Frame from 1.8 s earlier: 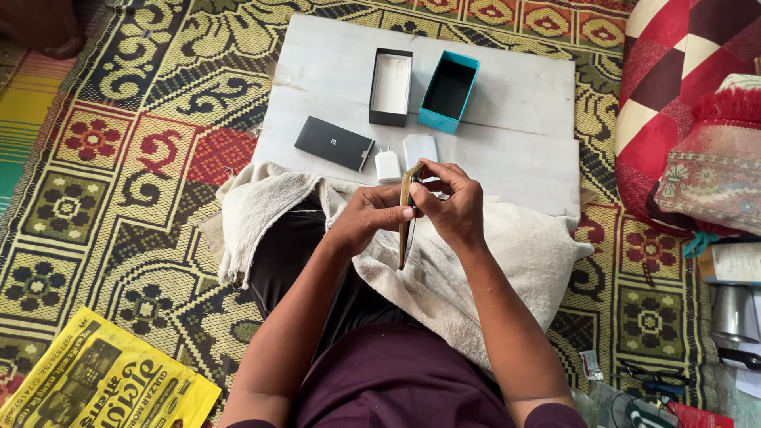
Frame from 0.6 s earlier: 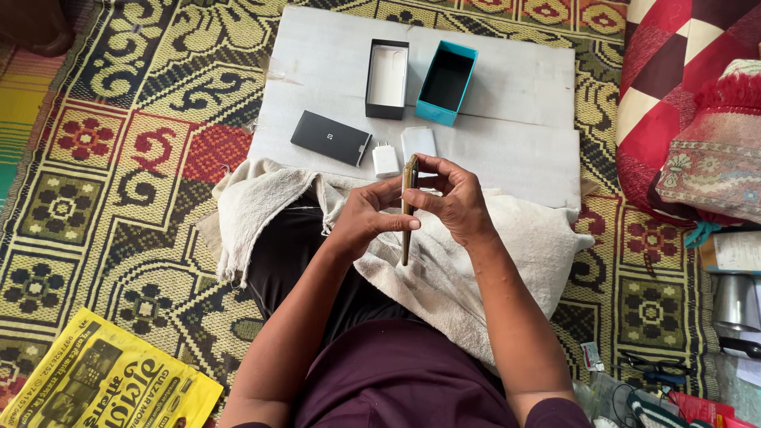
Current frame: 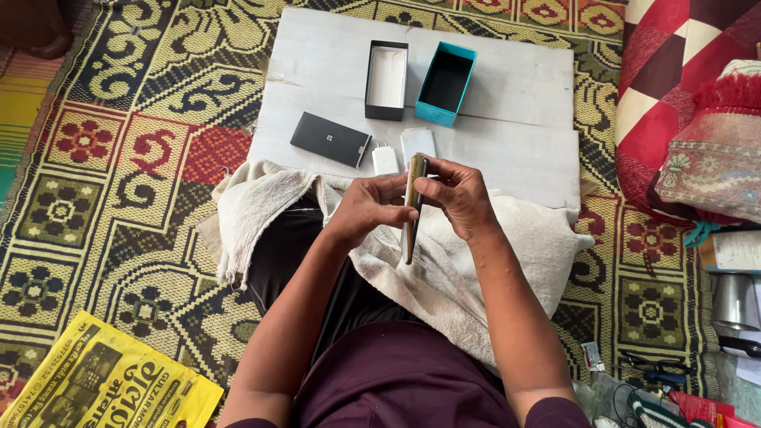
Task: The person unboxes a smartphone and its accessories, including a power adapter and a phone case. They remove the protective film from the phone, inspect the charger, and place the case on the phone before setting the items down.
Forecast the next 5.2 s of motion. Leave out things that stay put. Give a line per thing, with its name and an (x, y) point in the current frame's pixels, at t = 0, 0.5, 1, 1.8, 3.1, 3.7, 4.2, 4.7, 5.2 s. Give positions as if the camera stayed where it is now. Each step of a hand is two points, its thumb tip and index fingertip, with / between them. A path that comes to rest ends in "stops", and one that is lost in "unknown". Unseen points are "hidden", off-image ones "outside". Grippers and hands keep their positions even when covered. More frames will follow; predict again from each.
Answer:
black smartphone: (415, 209) (429, 196) (425, 194) (424, 195) (426, 205) (419, 192) (416, 194) (453, 187) (476, 170)
printed phone case with yellowish inside: (411, 207) (421, 192) (418, 190) (419, 191) (417, 201) (405, 190) (393, 190) (351, 176) (367, 189)
left hand: (410, 217)/(414, 179) (421, 243)/(404, 183) (408, 244)/(411, 217) (404, 245)/(413, 219) (418, 242)/(420, 212) (422, 224)/(418, 199) (406, 222)/(412, 209) (354, 205)/(370, 169) (359, 204)/(381, 173)
right hand: (422, 182)/(414, 163) (437, 168)/(427, 162) (436, 164)/(427, 160) (434, 167)/(431, 153) (435, 172)/(424, 164) (425, 190)/(433, 174) (422, 199)/(428, 198) (471, 194)/(467, 187) (491, 174)/(463, 158)

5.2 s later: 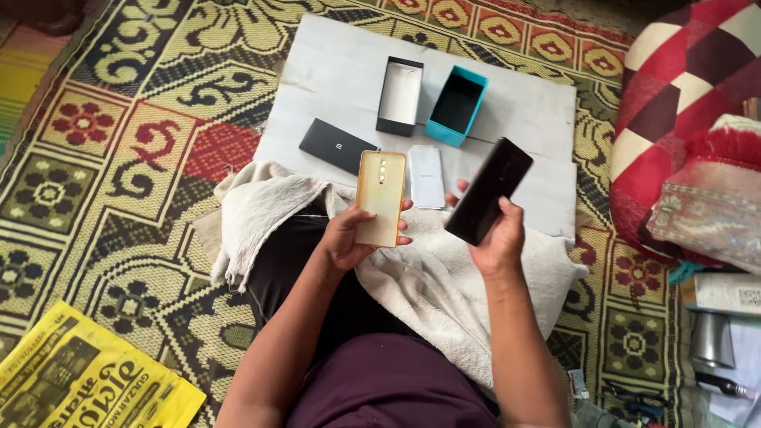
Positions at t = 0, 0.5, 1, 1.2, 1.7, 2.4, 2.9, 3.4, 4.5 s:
black smartphone: (489, 191) (466, 196) (463, 199) (460, 202) (463, 203) (478, 210) (459, 226) (450, 203) (473, 220)
printed phone case with yellowish inside: (380, 199) (410, 191) (410, 199) (406, 198) (393, 199) (404, 198) (402, 194) (395, 193) (352, 208)
left hand: (373, 213)/(395, 185) (429, 225)/(417, 176) (429, 227)/(420, 189) (423, 222)/(414, 183) (355, 184)/(413, 198) (401, 211)/(414, 194) (398, 214)/(409, 190) (384, 191)/(404, 187) (307, 183)/(400, 180)
right hand: (503, 196)/(477, 178) (484, 197)/(447, 179) (493, 193)/(455, 173) (495, 192)/(449, 179) (499, 190)/(451, 178) (520, 194)/(449, 184) (456, 226)/(451, 188) (424, 216)/(487, 168) (511, 205)/(441, 189)

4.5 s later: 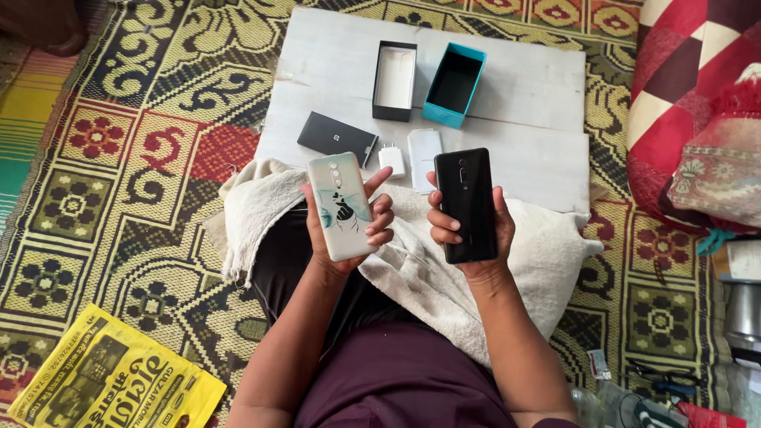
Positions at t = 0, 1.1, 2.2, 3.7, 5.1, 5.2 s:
printed phone case with yellowish inside: (342, 206) (356, 215) (384, 217) (392, 220) (349, 200) (351, 198)
left hand: (295, 185)/(389, 172) (319, 186)/(397, 179) (355, 198)/(408, 170) (421, 217)/(379, 198) (337, 189)/(359, 174) (338, 189)/(364, 179)
right hand: (504, 187)/(432, 177) (497, 187)/(441, 168) (490, 200)/(425, 185) (434, 220)/(491, 173) (494, 198)/(440, 181) (491, 196)/(439, 180)

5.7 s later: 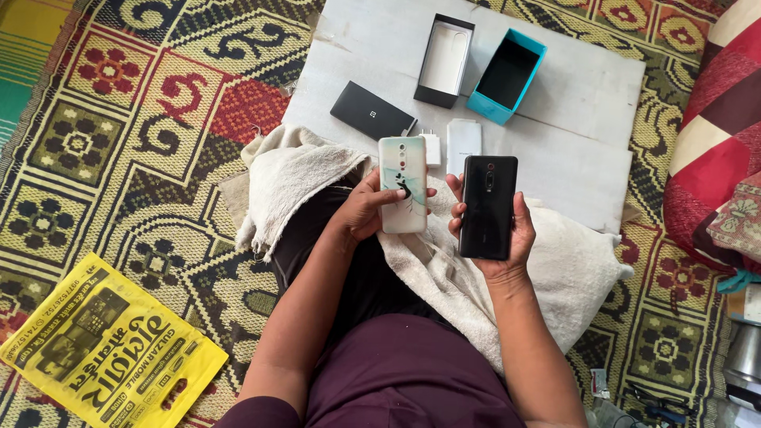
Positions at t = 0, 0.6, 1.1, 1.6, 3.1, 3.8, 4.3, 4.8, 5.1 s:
printed phone case with yellowish inside: (403, 184) (400, 182) (403, 171) (419, 180) (390, 181) (413, 171) (408, 166) (404, 171) (410, 173)
left hand: (405, 193)/(413, 162) (397, 196)/(411, 157) (400, 173)/(410, 144) (414, 185)/(428, 153) (380, 194)/(406, 158) (424, 195)/(393, 145) (423, 191)/(381, 151) (429, 197)/(382, 159) (428, 200)/(393, 159)
right hand: (524, 193)/(467, 171) (524, 188)/(473, 167) (528, 188)/(476, 163) (537, 193)/(485, 165) (524, 193)/(477, 171) (454, 203)/(501, 175) (462, 201)/(519, 180) (461, 201)/(521, 182) (463, 204)/(508, 184)

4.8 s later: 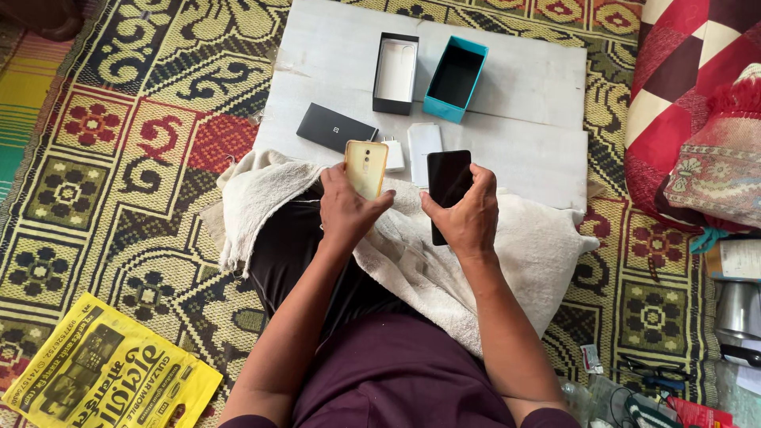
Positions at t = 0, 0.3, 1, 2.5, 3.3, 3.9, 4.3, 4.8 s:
black smartphone: (449, 190) (447, 194) (446, 200) (388, 201) (460, 168) (481, 170) stops
printed phone case with yellowish inside: (365, 172) (371, 173) (352, 190) (357, 182) (359, 197) (365, 198) stops
left hand: (392, 193)/(343, 164) (391, 196)/(355, 162) (360, 202)/(369, 182) (343, 196)/(372, 154) (356, 190)/(366, 169) (357, 195)/(379, 170) stops
right hand: (423, 194)/(473, 168) (424, 196)/(463, 172) (469, 189)/(436, 169) (399, 212)/(391, 207) (508, 149)/(460, 152) (517, 155)/(478, 160) (528, 171)/(486, 174) (483, 178)/(503, 179)

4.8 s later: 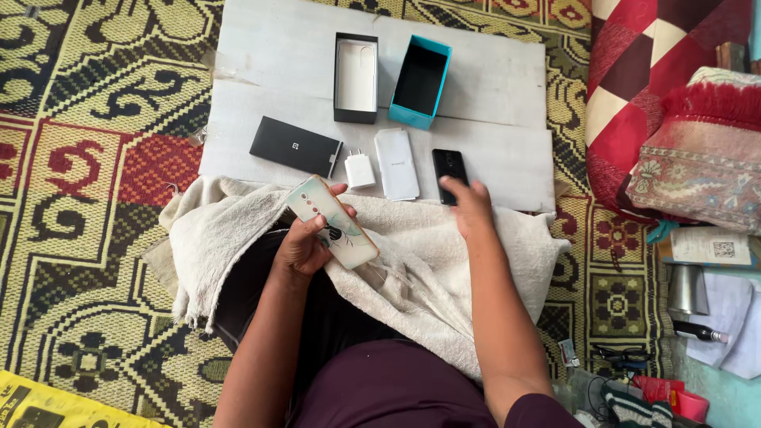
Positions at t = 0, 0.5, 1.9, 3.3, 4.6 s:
black smartphone: (451, 175) (447, 168) (438, 165) stops
printed phone case with yellowish inside: (332, 222) (335, 221) (335, 220) (480, 158) (489, 150)
left hand: (324, 221)/(342, 187) (327, 219)/(345, 186) (331, 220)/(343, 185) outside (301, 217)/(290, 175)
right hand: (444, 179)/(460, 175) (434, 194)/(470, 185) (402, 206)/(388, 206) (490, 197)/(486, 186) (498, 170)/(501, 159)

